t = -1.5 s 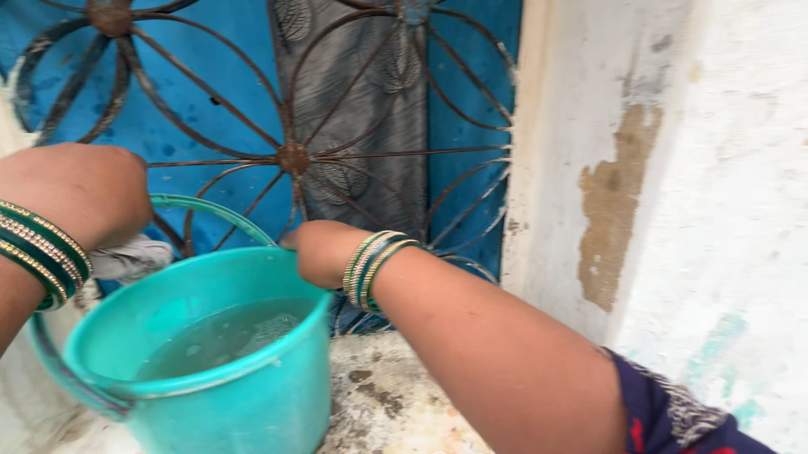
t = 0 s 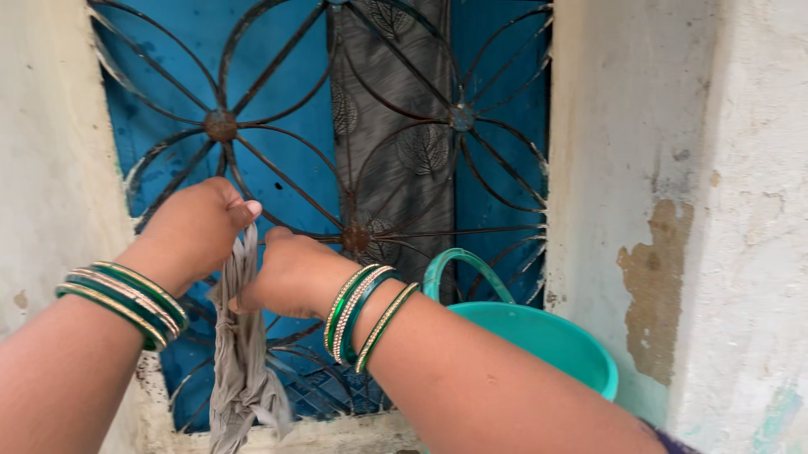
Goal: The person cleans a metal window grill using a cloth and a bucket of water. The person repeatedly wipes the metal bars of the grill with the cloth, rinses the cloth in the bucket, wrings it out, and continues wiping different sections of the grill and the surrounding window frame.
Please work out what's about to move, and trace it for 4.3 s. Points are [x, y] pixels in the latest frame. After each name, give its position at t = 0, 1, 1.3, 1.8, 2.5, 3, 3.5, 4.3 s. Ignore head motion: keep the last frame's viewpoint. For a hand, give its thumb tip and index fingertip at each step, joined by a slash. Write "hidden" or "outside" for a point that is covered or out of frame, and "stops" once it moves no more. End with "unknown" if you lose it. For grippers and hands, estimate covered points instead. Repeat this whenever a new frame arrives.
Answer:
grey cloth rag: [242, 353] [234, 325] [183, 322] [172, 250] [178, 232] [193, 275] [194, 290] [167, 154]
left hand: [254, 206]/[233, 211] [226, 309]/[238, 313] [178, 270]/[193, 265] [250, 229]/[210, 200] [185, 261]/[201, 242] [179, 260]/[197, 235] [169, 253]/[186, 223] [186, 182]/[176, 136]
right hand: [238, 313]/[285, 257] [229, 230]/[222, 224] [187, 304]/[150, 292] [280, 284]/[278, 222] [282, 288]/[291, 223] [284, 273]/[283, 216] [216, 193]/[230, 183] [233, 221]/[231, 198]

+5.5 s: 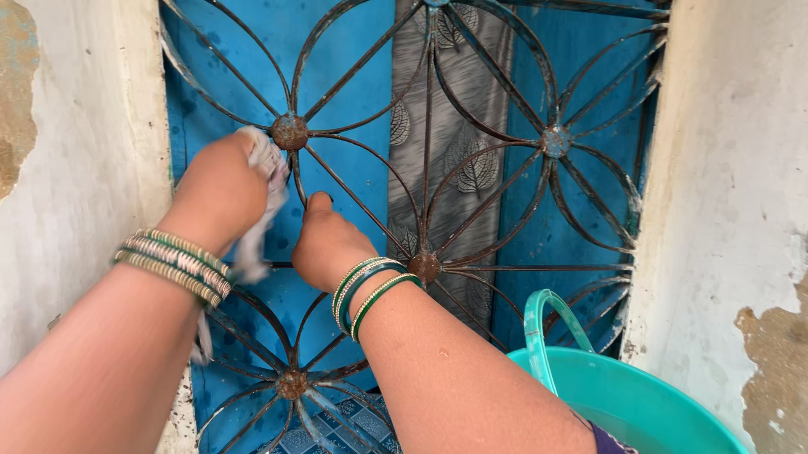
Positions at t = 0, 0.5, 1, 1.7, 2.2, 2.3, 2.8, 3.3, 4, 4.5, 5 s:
grey cloth rag: [259, 202] [216, 209] [271, 230] [276, 239] [220, 214] [221, 165] [226, 207] [238, 200] [225, 254] [254, 216] [307, 247]
left hand: [255, 188]/[247, 168] [219, 256]/[223, 225] [274, 221]/[266, 178] [270, 191]/[278, 175] [210, 240]/[169, 182] [238, 177]/[172, 115] [231, 139]/[226, 131] [231, 175]/[206, 160] [203, 180]/[203, 177] [236, 204]/[215, 154] [332, 243]/[338, 207]
right hand: [310, 245]/[316, 217] [314, 233]/[318, 221] [309, 244]/[316, 222] [304, 250]/[320, 221] [315, 245]/[317, 223] [312, 248]/[319, 226] [319, 258]/[320, 225] [318, 257]/[320, 223] [324, 261]/[325, 231] [348, 274]/[353, 232] [356, 335]/[384, 271]

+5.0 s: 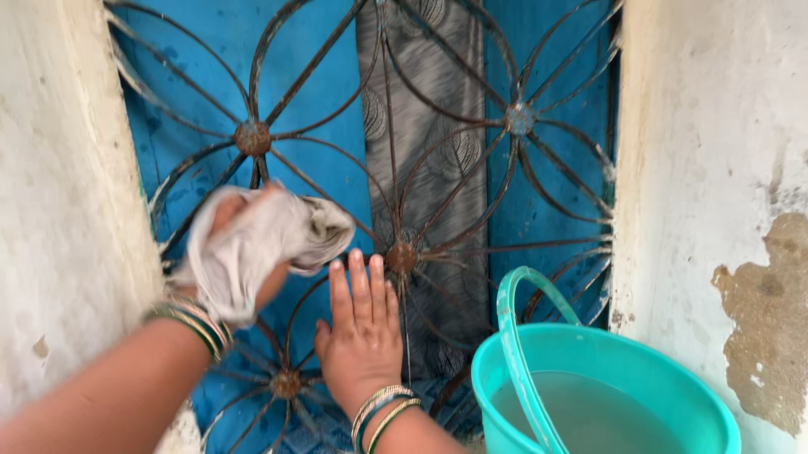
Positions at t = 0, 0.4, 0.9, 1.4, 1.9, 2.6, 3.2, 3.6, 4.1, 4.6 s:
grey cloth rag: [259, 246] [297, 270] [268, 293] [307, 292] [305, 290] [306, 345] [357, 348] [348, 377] [353, 367] [353, 317]
left hand: [284, 239]/[286, 201] [350, 277]/[351, 245] [317, 287]/[316, 264] [318, 288]/[325, 273] [329, 294]/[328, 279] [346, 348]/[333, 321] [362, 297]/[364, 288] [364, 343]/[357, 317] [343, 355]/[326, 306] [358, 366]/[361, 327]
right hand: [321, 325]/[338, 261] [326, 322]/[342, 270] [328, 330]/[336, 310] [357, 316]/[350, 298] [378, 307]/[348, 297] [393, 330]/[374, 321] [400, 336]/[382, 328] [418, 331]/[396, 322] [405, 342]/[397, 331] [362, 367]/[382, 323]

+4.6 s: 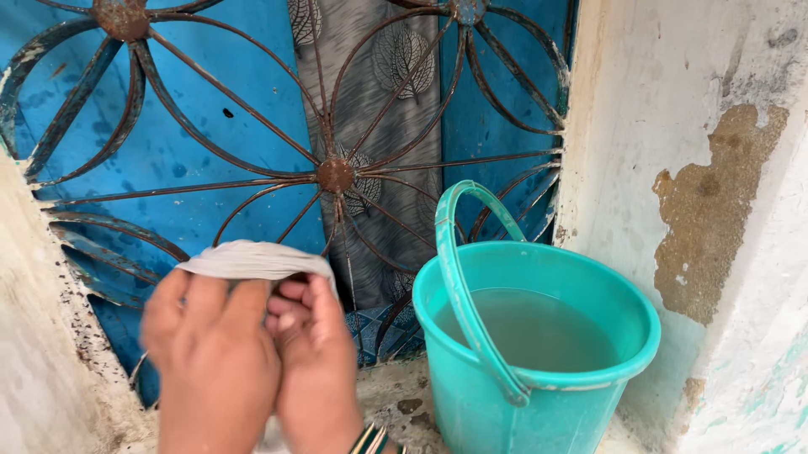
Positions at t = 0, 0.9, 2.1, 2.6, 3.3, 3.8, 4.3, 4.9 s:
grey cloth rag: [259, 265] [270, 295] [230, 344] [309, 272] [295, 291] [308, 270] [279, 292] [245, 345]
left hand: [265, 323]/[266, 276] [200, 202]/[188, 149] [192, 201]/[168, 148] [189, 197]/[169, 147] [203, 314]/[170, 248] [186, 318]/[196, 288] [177, 316]/[179, 301] [106, 344]/[83, 296]
right hand: [277, 324]/[302, 270] [293, 243]/[260, 241] [243, 292]/[232, 316] [257, 302]/[274, 296] [248, 347]/[248, 336] [302, 281]/[306, 274] [290, 366]/[299, 323] [190, 407]/[193, 366]

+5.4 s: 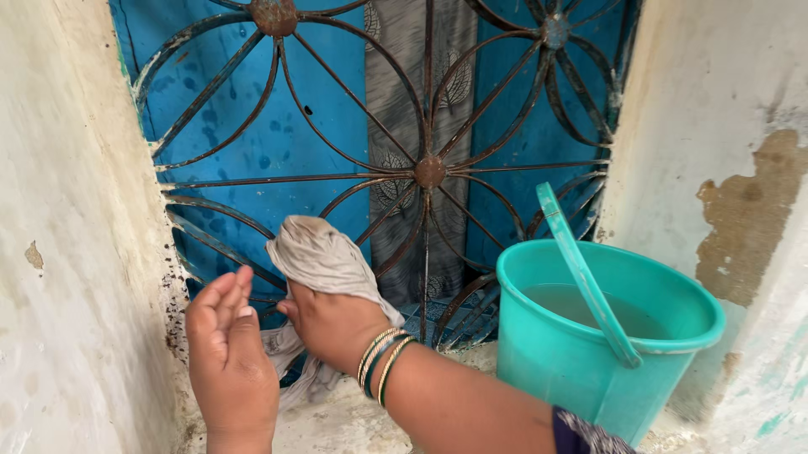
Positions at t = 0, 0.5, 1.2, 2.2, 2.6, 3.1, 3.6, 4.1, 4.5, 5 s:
grey cloth rag: [322, 265] [326, 322] [249, 266] [228, 228] [258, 238] [229, 229] [278, 259] [600, 139] [565, 255] [556, 276]
left hand: [243, 310]/[230, 279] [251, 325]/[231, 290] [212, 342]/[183, 316] [231, 325]/[206, 293] [284, 309]/[243, 270] [280, 279]/[239, 247] [286, 327]/[238, 281] [576, 63]/[540, 2] [584, 232]/[560, 225] [537, 334]/[512, 327]
right hand: [280, 305]/[288, 249] [299, 358]/[284, 309] [229, 320]/[227, 280] [215, 277]/[191, 219] [259, 268]/[256, 213] [220, 271]/[228, 239] [291, 274]/[283, 237] [631, 48]/outside [602, 213]/[574, 204] [597, 320]/[561, 313]

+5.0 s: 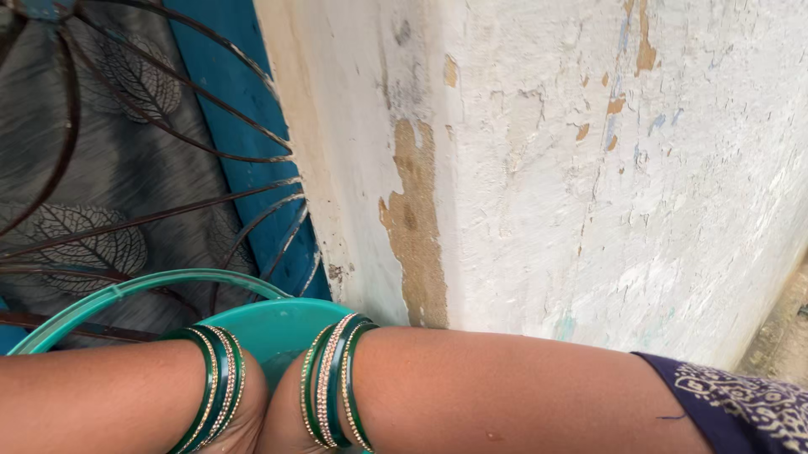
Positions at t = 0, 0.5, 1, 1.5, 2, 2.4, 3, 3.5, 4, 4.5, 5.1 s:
grey cloth rag: [151, 425] [200, 423] outside [195, 261] [188, 238] [183, 354] [111, 260] hidden hidden hidden outside
left hand: outside [192, 384]/[196, 371] outside [52, 33]/[92, 98] [175, 176]/[134, 146] [188, 252]/[197, 207] [70, 188]/[85, 167] unknown
right hand: outside/[274, 419] [202, 370]/[242, 329] outside [194, 204]/[165, 267] [257, 155]/[146, 177] [233, 143]/[107, 224] [144, 125]/[94, 237] unknown

